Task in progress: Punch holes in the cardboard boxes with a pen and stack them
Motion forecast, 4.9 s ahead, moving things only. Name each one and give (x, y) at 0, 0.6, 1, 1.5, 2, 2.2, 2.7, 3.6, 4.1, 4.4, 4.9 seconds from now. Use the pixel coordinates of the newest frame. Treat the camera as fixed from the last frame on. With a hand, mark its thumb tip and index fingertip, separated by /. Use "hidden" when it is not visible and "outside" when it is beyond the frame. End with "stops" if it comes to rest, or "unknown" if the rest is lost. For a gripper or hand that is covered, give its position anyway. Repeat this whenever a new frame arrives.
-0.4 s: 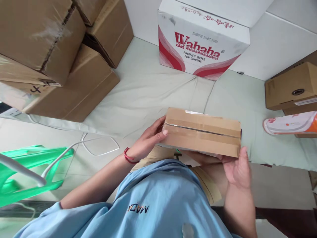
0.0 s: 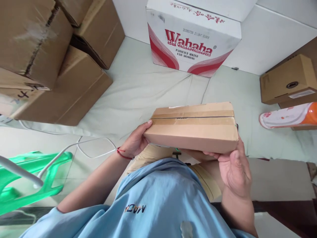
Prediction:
long narrow cardboard box: (193, 127) (189, 132) (210, 136) (208, 133) (196, 147) (199, 142) (191, 119) (187, 112) (207, 113) stops
pen with black grip: (201, 128) (201, 128) (201, 128) (201, 128) (201, 128) (201, 128) (201, 128) (247, 154) (205, 131) (201, 122) (196, 122)
left hand: (152, 120)/(158, 121) (149, 117)/(152, 119) (168, 142)/(167, 111) (168, 140)/(167, 113) (144, 124)/(150, 119) (143, 127)/(149, 120) (157, 136)/(152, 117) (165, 134)/(151, 110) (186, 133)/(177, 111) stops
right hand: (233, 150)/(230, 129) (217, 175)/(229, 141) (249, 154)/(238, 136) (268, 151)/(241, 134) (231, 164)/(245, 141) (241, 158)/(248, 142) (217, 128)/(215, 123) (228, 145)/(238, 150) (197, 127)/(196, 125) (195, 121)/(192, 123) (192, 123)/(189, 124)

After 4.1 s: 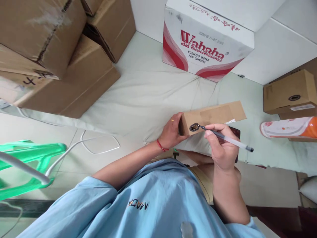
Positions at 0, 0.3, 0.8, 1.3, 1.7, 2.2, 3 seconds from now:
pen with black grip: (227, 138) (222, 130) (219, 131) (217, 132) (222, 132) (224, 129) (216, 145)
right hand: (206, 131)/(205, 129) (204, 125)/(201, 127) (201, 126)/(197, 127) (198, 130)/(196, 130) (204, 130)/(201, 132) (207, 125)/(204, 125) (211, 141)/(216, 150)

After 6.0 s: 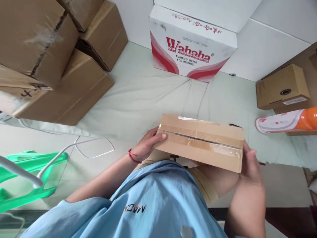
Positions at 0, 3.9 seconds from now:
long narrow cardboard box: (201, 141) (263, 91)
cardboard box with torn corner: (34, 43) (185, 141)
left hand: (168, 134)/(172, 129) (154, 137)/(148, 107)
right hand: (244, 147)/(231, 135) (215, 130)/(207, 128)

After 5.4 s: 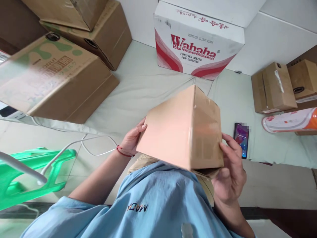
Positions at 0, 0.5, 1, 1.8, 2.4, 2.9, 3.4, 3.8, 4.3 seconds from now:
cardboard box with torn corner: (183, 131) (208, 142) (184, 145) (199, 128) (199, 124) (198, 120) stops
pen with black grip: hidden hidden (215, 131) hidden hidden (242, 139) (270, 99) (260, 89) (263, 89)
left hand: (148, 126)/(155, 116) (169, 142)/(166, 113) (151, 127)/(152, 120) (169, 143)/(180, 143) (187, 171)/(187, 154) (210, 151)/(222, 135) stops
right hand: (222, 167)/(221, 145) (235, 153)/(232, 144) (221, 159)/(226, 148) (214, 141)/(209, 136) (216, 130)/(215, 134) (229, 131)/(235, 138) (243, 99)/(236, 104) (229, 92)/(225, 99) (230, 94)/(226, 102)

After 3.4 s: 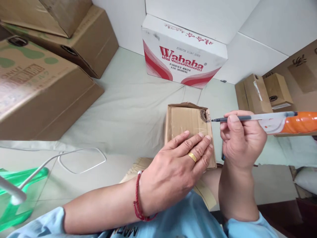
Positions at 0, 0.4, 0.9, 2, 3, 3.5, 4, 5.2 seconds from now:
cardboard box with torn corner: (189, 134) (187, 134) (187, 134) (188, 134) (191, 141) (206, 105) (198, 87) (192, 88)
pen with black grip: (253, 117) (244, 108) (245, 107) hidden (213, 142) stops
black smartphone: (231, 148) (231, 148) (231, 148) (231, 148) (229, 143) (228, 146) (233, 142) (278, 143)
left hand: (203, 166)/(213, 148) (203, 166)/(213, 150) (204, 166)/(212, 150) (201, 168)/(209, 155) (177, 181)/(201, 118) (189, 139)/(207, 104) (194, 121)/(200, 98) (191, 118)/(196, 111)
right hand: (230, 115)/(224, 118) (217, 108)/(214, 113) (218, 110)/(215, 116) (207, 135)/(212, 143) (221, 149)/(234, 148) (219, 149)/(233, 149) (219, 149)/(235, 141) (201, 136)/(252, 126)

